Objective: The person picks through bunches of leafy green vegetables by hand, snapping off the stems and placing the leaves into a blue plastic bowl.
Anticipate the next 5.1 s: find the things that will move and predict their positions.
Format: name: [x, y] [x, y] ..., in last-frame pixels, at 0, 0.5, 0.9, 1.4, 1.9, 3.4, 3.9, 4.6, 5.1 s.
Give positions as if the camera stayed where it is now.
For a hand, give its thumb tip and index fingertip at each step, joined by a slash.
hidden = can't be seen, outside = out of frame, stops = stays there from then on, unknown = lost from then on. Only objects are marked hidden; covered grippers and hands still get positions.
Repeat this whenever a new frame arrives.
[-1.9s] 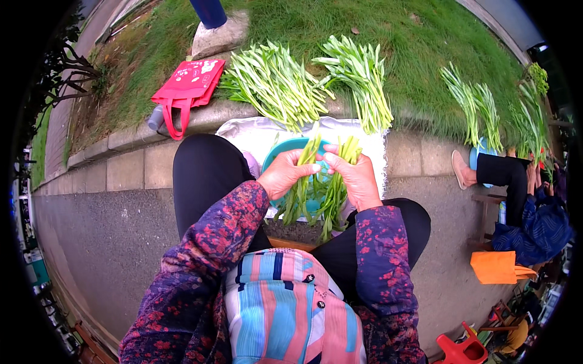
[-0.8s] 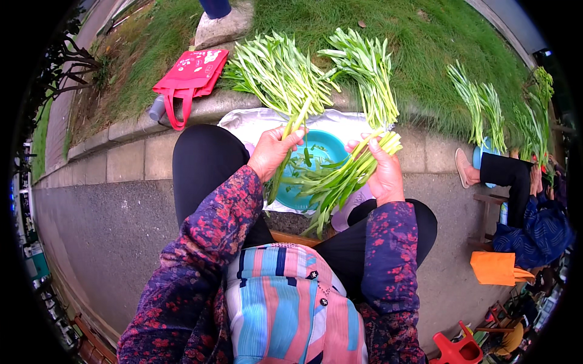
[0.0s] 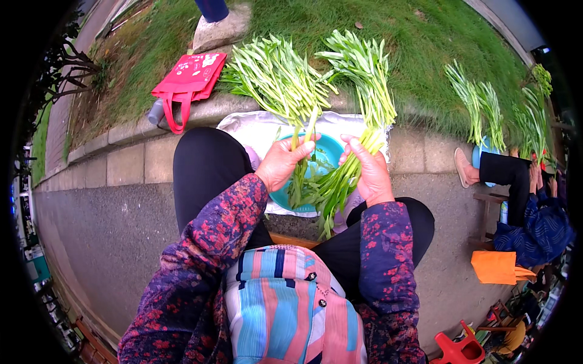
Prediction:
bunch of leafy green vegetables: [346, 177] [337, 177] [350, 169] [349, 176] [335, 178] [350, 173] [345, 176] [358, 165] [362, 176]
left hand: [313, 145]/[319, 139] [332, 167]/[333, 161] [286, 125]/[299, 123] [293, 116]/[302, 116] [319, 127]/[326, 130] [343, 181]/[342, 169] [342, 179]/[335, 174] [292, 154]/[291, 151] [310, 191]/[308, 165]
right hand: [354, 141]/[345, 138] [334, 148]/[333, 143] [368, 138]/[363, 137] [344, 148]/[344, 141] [326, 150]/[329, 142] [381, 141]/[377, 131] [392, 134]/[369, 136] [401, 139]/[395, 135] [439, 160]/[430, 159]

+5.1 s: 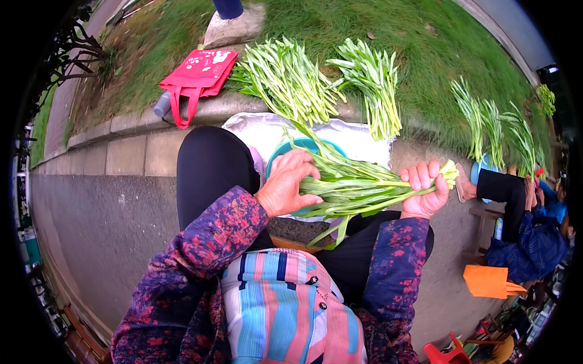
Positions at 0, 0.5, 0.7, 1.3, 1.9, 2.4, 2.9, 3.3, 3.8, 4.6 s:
bunch of leafy green vegetables: [369, 187] [372, 189] [372, 189] [359, 172] [339, 182] [314, 169] [292, 157] [291, 160] [296, 166] [298, 164]
left hand: [316, 197]/[317, 172] [322, 222]/[328, 204] [325, 220]/[323, 188] [292, 170]/[288, 146] [337, 203]/[332, 153] [324, 181]/[326, 163] [292, 150]/[301, 125] [295, 151]/[305, 127] [289, 150]/[299, 129] [306, 160]/[310, 140]
right hand: [443, 176]/[434, 175] [456, 183]/[447, 184] [452, 175]/[443, 177] [427, 160]/[418, 161] [355, 161]/[354, 160] [311, 169]/[330, 140] [306, 194]/[331, 153] [305, 195]/[322, 162] [355, 167]/[357, 161] [336, 165]/[338, 163]

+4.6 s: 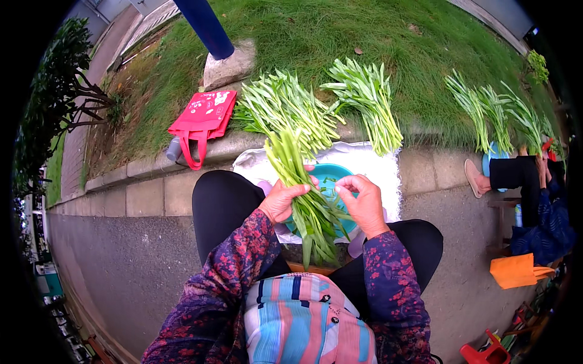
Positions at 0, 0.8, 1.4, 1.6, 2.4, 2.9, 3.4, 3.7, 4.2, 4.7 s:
bunch of leafy green vegetables: [303, 194] [307, 203] [288, 195] stops
left hand: [309, 189]/[312, 169] [324, 202]/[324, 188] [280, 178]/[281, 173] [277, 178]/[278, 173] [279, 178]/[280, 173] [281, 182]/[281, 177] [280, 186]/[281, 182] [284, 188]/[283, 182] [288, 190]/[288, 184] [294, 191]/[293, 186]
right hand: [338, 189]/[340, 187] [321, 190]/[321, 188] [349, 184]/[348, 182] [339, 192]/[337, 189] [343, 188]/[342, 189] [353, 180]/[351, 181] [349, 190]/[349, 190] [339, 188]/[335, 183] [338, 191]/[337, 192] [342, 189]/[341, 192]

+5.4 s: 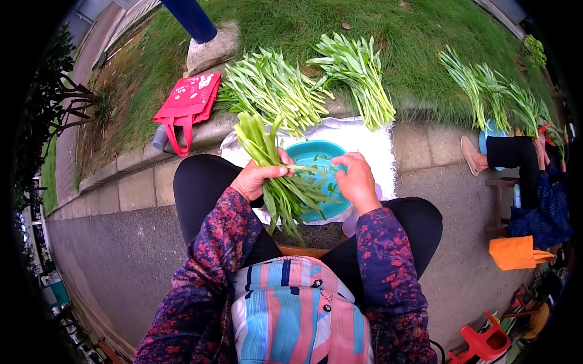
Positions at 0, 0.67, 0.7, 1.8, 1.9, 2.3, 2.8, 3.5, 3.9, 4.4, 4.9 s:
bunch of leafy green vegetables: [275, 176] [275, 176] [275, 177] [275, 172] [275, 173] [274, 174] [279, 174] [278, 174] [278, 174] [281, 175] [286, 179]
left hand: [286, 170]/[285, 162] [285, 172]/[284, 164] [285, 172]/[284, 163] [264, 149]/[276, 144] [257, 149]/[272, 140] [255, 151]/[276, 136] [278, 157]/[290, 146] [275, 157]/[288, 146] [282, 159]/[292, 149] [295, 165]/[293, 159] [302, 171]/[300, 165]
right hand: [340, 165]/[337, 159] [328, 177]/[326, 172] [327, 177]/[326, 172] [338, 159]/[335, 162] [343, 156]/[340, 157] [346, 162]/[344, 157] [341, 154]/[338, 147] [325, 172]/[323, 169] [322, 174]/[322, 170] [331, 174]/[330, 174] [352, 161]/[349, 163]

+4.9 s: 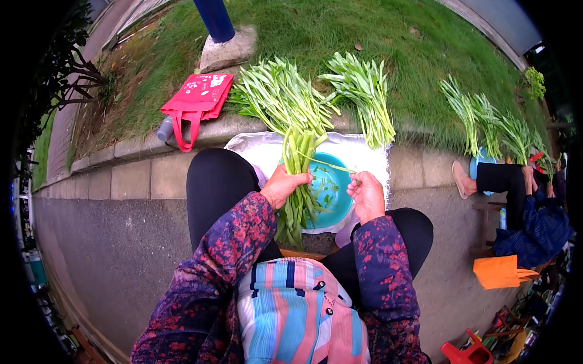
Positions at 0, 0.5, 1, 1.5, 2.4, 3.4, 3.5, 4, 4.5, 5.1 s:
bunch of leafy green vegetables: [295, 184] [293, 183] [292, 180] [308, 187] [317, 193] stops
left hand: [311, 177]/[310, 172] [305, 175]/[304, 170] [299, 164]/[298, 157] [324, 184]/[321, 175] [330, 195]/[330, 181] [330, 199]/[334, 186] [330, 199]/[333, 186] [332, 201]/[333, 182] [315, 169]/[312, 166] [310, 170]/[305, 166]
right hand: [356, 174]/[354, 175] [359, 172]/[360, 177] [348, 176]/[354, 169] [306, 181]/[332, 156] [331, 161]/[319, 164] [318, 170]/[316, 165] [314, 173]/[314, 166] [321, 171]/[323, 164] [310, 176]/[315, 166] [304, 182]/[310, 166]

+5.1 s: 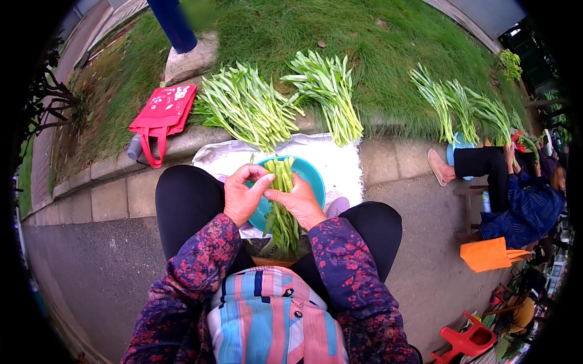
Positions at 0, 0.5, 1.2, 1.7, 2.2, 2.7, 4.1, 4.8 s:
bunch of leafy green vegetables: [283, 202] [282, 203] [281, 202] [277, 203] [261, 198] [255, 191] [251, 188] [251, 186]
left hand: [271, 178]/[265, 175] [268, 173]/[262, 166] [295, 208]/[292, 176] [290, 207]/[290, 192] [248, 172]/[256, 165] [223, 169]/[233, 153] [247, 168]/[252, 159] [251, 169]/[252, 165]
right hand: [266, 191]/[272, 174] [271, 189]/[275, 175] [276, 181]/[276, 174] [266, 190]/[275, 175] [296, 164]/[300, 158] [309, 176]/[310, 173] [286, 188]/[288, 187] [288, 184]/[288, 188]

